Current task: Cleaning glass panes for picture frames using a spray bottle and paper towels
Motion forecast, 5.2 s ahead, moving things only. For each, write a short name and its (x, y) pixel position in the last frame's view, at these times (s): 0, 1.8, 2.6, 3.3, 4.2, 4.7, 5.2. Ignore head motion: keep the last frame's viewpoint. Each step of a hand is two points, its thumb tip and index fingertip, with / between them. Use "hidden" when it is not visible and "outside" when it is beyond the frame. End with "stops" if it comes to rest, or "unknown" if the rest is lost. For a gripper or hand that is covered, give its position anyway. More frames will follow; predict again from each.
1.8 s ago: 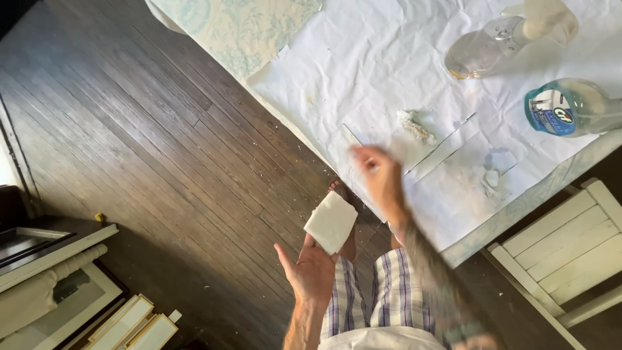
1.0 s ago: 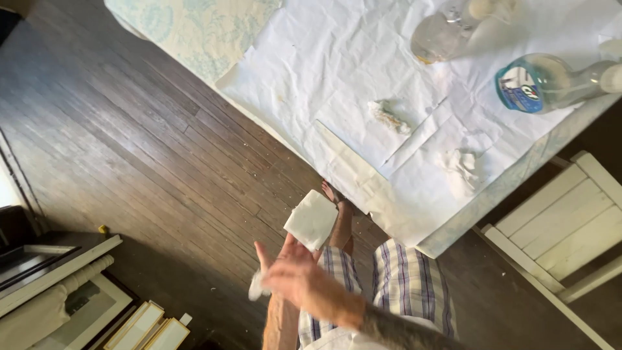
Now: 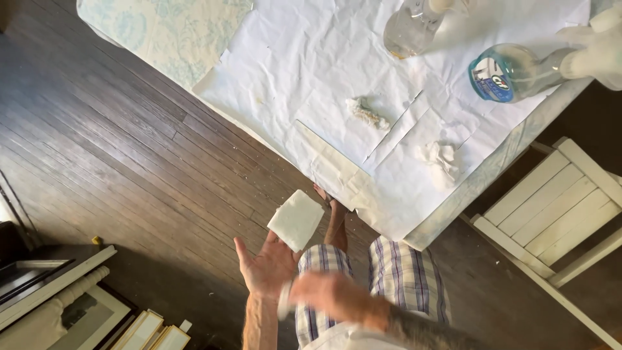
small clear glass pane: (311, 211) (298, 203) (301, 203) stops
crumpled pinkish-white paper towel: (285, 299) (277, 169) (298, 128) (310, 141) (286, 163) (317, 168) (332, 174)
left hand: (235, 237)/(285, 215) (227, 248)/(277, 213) (234, 245)/(276, 210) (236, 248)/(276, 211) (236, 249)/(277, 213) (234, 250)/(281, 212) (230, 248)/(276, 213)
right hand: (305, 290)/(295, 287) (280, 168)/(265, 170) (297, 134)/(290, 127) (309, 152)/(306, 138) (290, 164)/(281, 161) (321, 176)/(313, 171) (333, 194)/(329, 189)

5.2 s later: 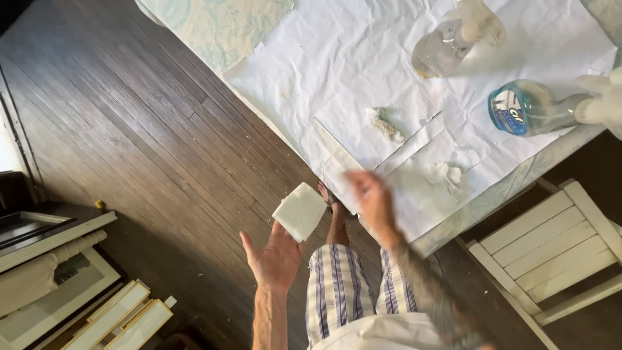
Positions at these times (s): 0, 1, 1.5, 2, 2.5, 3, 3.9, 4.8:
small clear glass pane: (315, 203) (317, 208) (314, 209) (316, 212) (311, 215) (312, 213) (316, 207) (311, 203)
folded white paper towel: (299, 211) (301, 215) (300, 214) (302, 222) (298, 224) (298, 223) (300, 216) (297, 212)
crumpled pinkish-white paper towel: (345, 179) (365, 246) (443, 106) stops
blue Cif spray bottle: (536, 108) (536, 108) (536, 108) (540, 119) (449, 200) (532, 202) (542, 99) (548, 93)
left hand: (241, 232)/(288, 207) (242, 230)/(287, 214) (251, 226)/(287, 211) (258, 236)/(294, 212) (250, 240)/(291, 215) (250, 238)/(291, 212) (250, 236)/(287, 212) (250, 224)/(290, 207)
right hand: (344, 197)/(342, 192) (368, 251)/(361, 240) (493, 175)/(515, 157) (523, 126)/(525, 114) (413, 246)/(411, 237) (500, 237)/(482, 221) (562, 107)/(585, 79) (378, 128)/(374, 114)

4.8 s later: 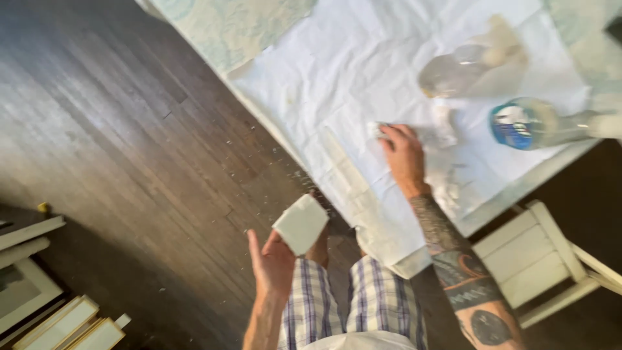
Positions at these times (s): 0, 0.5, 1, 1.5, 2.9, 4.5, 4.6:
stained twisted paper towel wad: (381, 133) (288, 153) (321, 146) (328, 175) (361, 175) (295, 149) (177, 247)
left hand: (250, 234)/(292, 218) (251, 236)/(289, 214) (245, 240)/(291, 215) (240, 240)/(289, 217) (234, 229)/(289, 215) (232, 238)/(284, 212) (283, 232)/(244, 217)
right hand: (384, 143)/(381, 128) (290, 170)/(287, 160) (324, 158)/(318, 155) (328, 190)/(325, 178) (366, 193)/(358, 184) (298, 157)/(291, 147) (223, 229)/(210, 220)

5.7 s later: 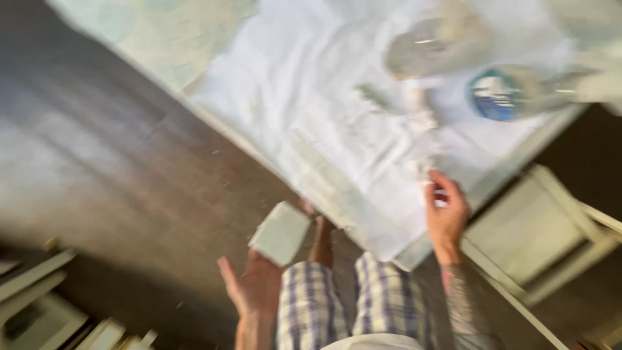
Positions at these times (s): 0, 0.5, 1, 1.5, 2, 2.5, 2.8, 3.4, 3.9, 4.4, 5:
folded white paper towel: (280, 233) (279, 233) (278, 235) (277, 234) (278, 233) (279, 216) (277, 213) (270, 228) (274, 237) stops
loosely crumpled white paper towel: (426, 173) (292, 138) (294, 138) (300, 136) (300, 157) (245, 237) (255, 238) (284, 238) (340, 195) (289, 263) (297, 271)
left hand: (219, 257)/(261, 235) (227, 262)/(267, 228) (221, 274)/(265, 228) (218, 276)/(263, 229) (219, 272)/(263, 231) (212, 269)/(265, 229) (214, 266)/(264, 230) (212, 267)/(264, 231) (221, 263)/(265, 229) stops
right hand: (425, 186)/(423, 177) (290, 152)/(285, 145) (296, 149)/(290, 142) (302, 149)/(299, 140) (297, 176)/(287, 167) (278, 236)/(267, 217) (287, 234)/(276, 225) (304, 243)/(293, 233) (339, 208)/(329, 205) (302, 264)/(291, 264) (303, 271)/(302, 275)

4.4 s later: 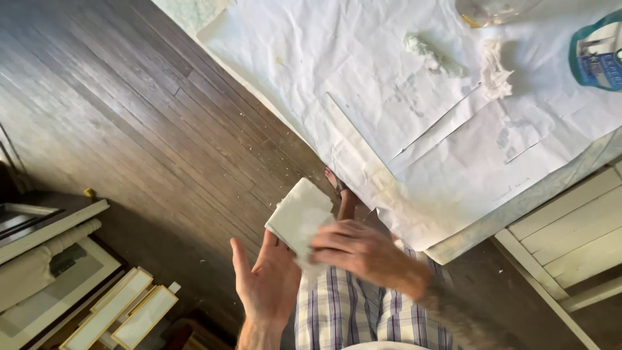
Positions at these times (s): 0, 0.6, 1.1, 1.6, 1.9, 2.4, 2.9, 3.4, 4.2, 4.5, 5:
folded white paper towel: (298, 214) (300, 213) (300, 216) (294, 222) (291, 234) (286, 227) (296, 225) (297, 223) (291, 219) (292, 226) (294, 219)
loosely crumpled white paper towel: (311, 243) (319, 252) (375, 184) (355, 187) (368, 173) (256, 177) (304, 144) (327, 111) (381, 200) (377, 200) (383, 190)
left hand: (233, 237)/(290, 204) (234, 238)/(288, 205) (237, 237)/(286, 205) (253, 239)/(278, 217) (276, 246)/(282, 224) (288, 242)/(276, 221) (294, 244)/(274, 226) (294, 242)/(272, 224) (285, 242)/(270, 224) stops
right hand: (326, 246)/(314, 245) (326, 254)/(325, 259) (373, 190)/(367, 191) (355, 186)/(350, 177) (374, 170)/(368, 156) (282, 174)/(268, 178) (314, 128)/(305, 120) (336, 115)/(329, 97) (387, 199)/(378, 181) (383, 186)/(379, 172) (385, 181)/(381, 166)

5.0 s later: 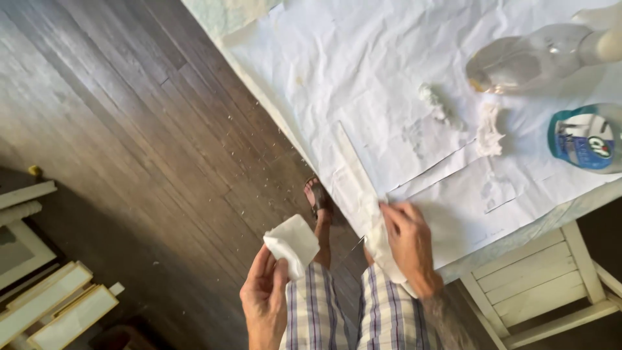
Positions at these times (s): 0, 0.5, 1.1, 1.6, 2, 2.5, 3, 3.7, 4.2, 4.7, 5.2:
small clear glass pane: (318, 236) (314, 244) (314, 243) (313, 242) (321, 243) (319, 236) (319, 241) (319, 249) (322, 254) (355, 237) (376, 236)
folded white paper towel: (292, 244) (292, 250) (293, 251) (288, 255) (296, 254) (285, 242) (293, 250) (293, 253) (296, 257) (317, 234) (343, 210)
loosely crumpled white paper towel: (377, 226) (377, 244) (340, 174) (254, 201) (314, 187) (290, 250) (369, 224) (313, 307) (393, 308) (439, 290) (446, 256)
left hand: (281, 268)/(268, 244) (281, 271)/(271, 243) (288, 271)/(273, 242) (289, 272)/(280, 243) (287, 271)/(275, 244) (285, 271)/(274, 242) (280, 271)/(277, 245) (283, 272)/(278, 247) (288, 268)/(288, 247) (306, 261)/(328, 234) (320, 223)/(352, 222)
right hand: (380, 217)/(378, 203) (386, 231)/(379, 218) (326, 177)/(323, 169) (277, 205)/(264, 193) (319, 194)/(308, 183) (324, 242)/(309, 231) (368, 229)/(363, 220) (324, 324)/(317, 326) (409, 313)/(399, 309) (457, 296)/(454, 279) (456, 255)/(449, 238)

